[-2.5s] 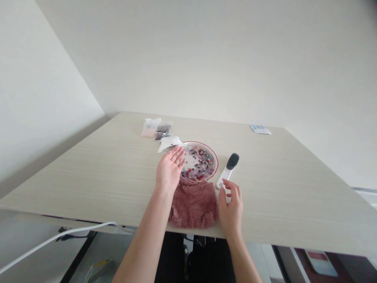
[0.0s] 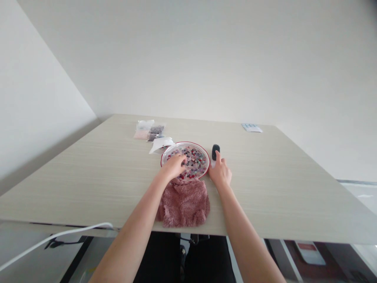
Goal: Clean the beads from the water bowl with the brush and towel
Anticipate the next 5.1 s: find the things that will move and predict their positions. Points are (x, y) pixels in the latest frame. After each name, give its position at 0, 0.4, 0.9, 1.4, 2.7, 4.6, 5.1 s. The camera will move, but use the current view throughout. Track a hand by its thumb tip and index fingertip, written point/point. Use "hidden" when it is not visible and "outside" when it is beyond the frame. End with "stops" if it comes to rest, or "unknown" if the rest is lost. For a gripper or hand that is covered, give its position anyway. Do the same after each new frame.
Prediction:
white brush with dark bristles: (214, 160) (214, 159) (214, 159) (215, 158) (218, 156) (181, 164) (186, 160)
left hand: (182, 166)/(186, 165) (185, 151)/(184, 149) (182, 152)/(181, 149) (182, 155)/(180, 151) (182, 153)/(184, 142) (180, 149)/(188, 143) (181, 150)/(188, 147)
right hand: (209, 161)/(216, 151) (210, 162)/(216, 152) (210, 162)/(217, 151) (211, 164)/(222, 149) (215, 164)/(225, 148) (184, 166)/(187, 151) (185, 166)/(189, 151)

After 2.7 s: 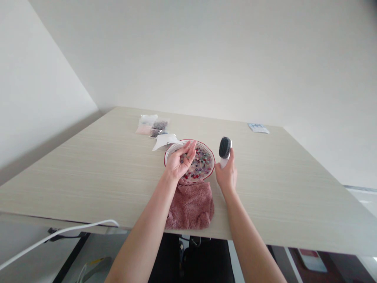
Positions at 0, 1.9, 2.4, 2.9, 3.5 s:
white brush with dark bristles: (224, 156) (187, 164) (193, 160) (201, 164) (194, 169)
left hand: (187, 151)/(189, 140) (185, 147)/(193, 142) (185, 149)/(194, 145) (190, 155)/(190, 146) (191, 149)/(197, 144)
right hand: (220, 164)/(232, 149) (190, 166)/(193, 150) (191, 166)/(195, 151) (200, 165)/(207, 151) (194, 169)/(199, 155)

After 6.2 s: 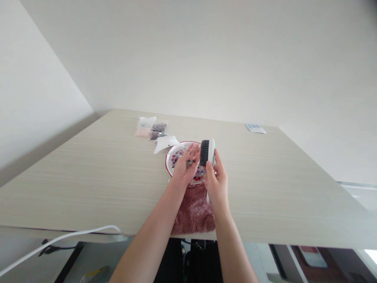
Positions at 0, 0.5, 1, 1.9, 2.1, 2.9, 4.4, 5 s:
white brush with dark bristles: hidden (207, 162) (193, 165) (193, 162) (190, 167) (196, 161) (232, 170) (230, 172)
left hand: (195, 155)/(194, 144) (187, 149)/(193, 142) (189, 150)/(194, 147) (189, 150)/(195, 148) (187, 150)/(194, 148) (189, 151)/(196, 147) (190, 150)/(192, 153) (183, 180)/(192, 195)

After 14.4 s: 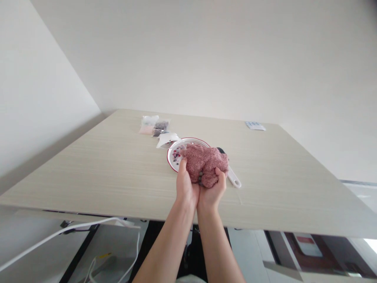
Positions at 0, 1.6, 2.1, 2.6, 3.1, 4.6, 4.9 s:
fluffy pink towel: (203, 163) (210, 162) (213, 159) (214, 174) (214, 190) (189, 202) (189, 202)
small handful of beads: (200, 181) (200, 179) (199, 179) (200, 185) hidden (172, 153) (171, 148)
left hand: (189, 156)/(197, 152) (189, 159)/(194, 152) (188, 163)/(193, 159) (201, 169)/(204, 168) (168, 175)/(161, 189) (161, 148)/(168, 143) (159, 143)/(166, 137)
right hand: (217, 168)/(215, 161) (215, 173)/(218, 178) (222, 168)/(222, 164) unknown

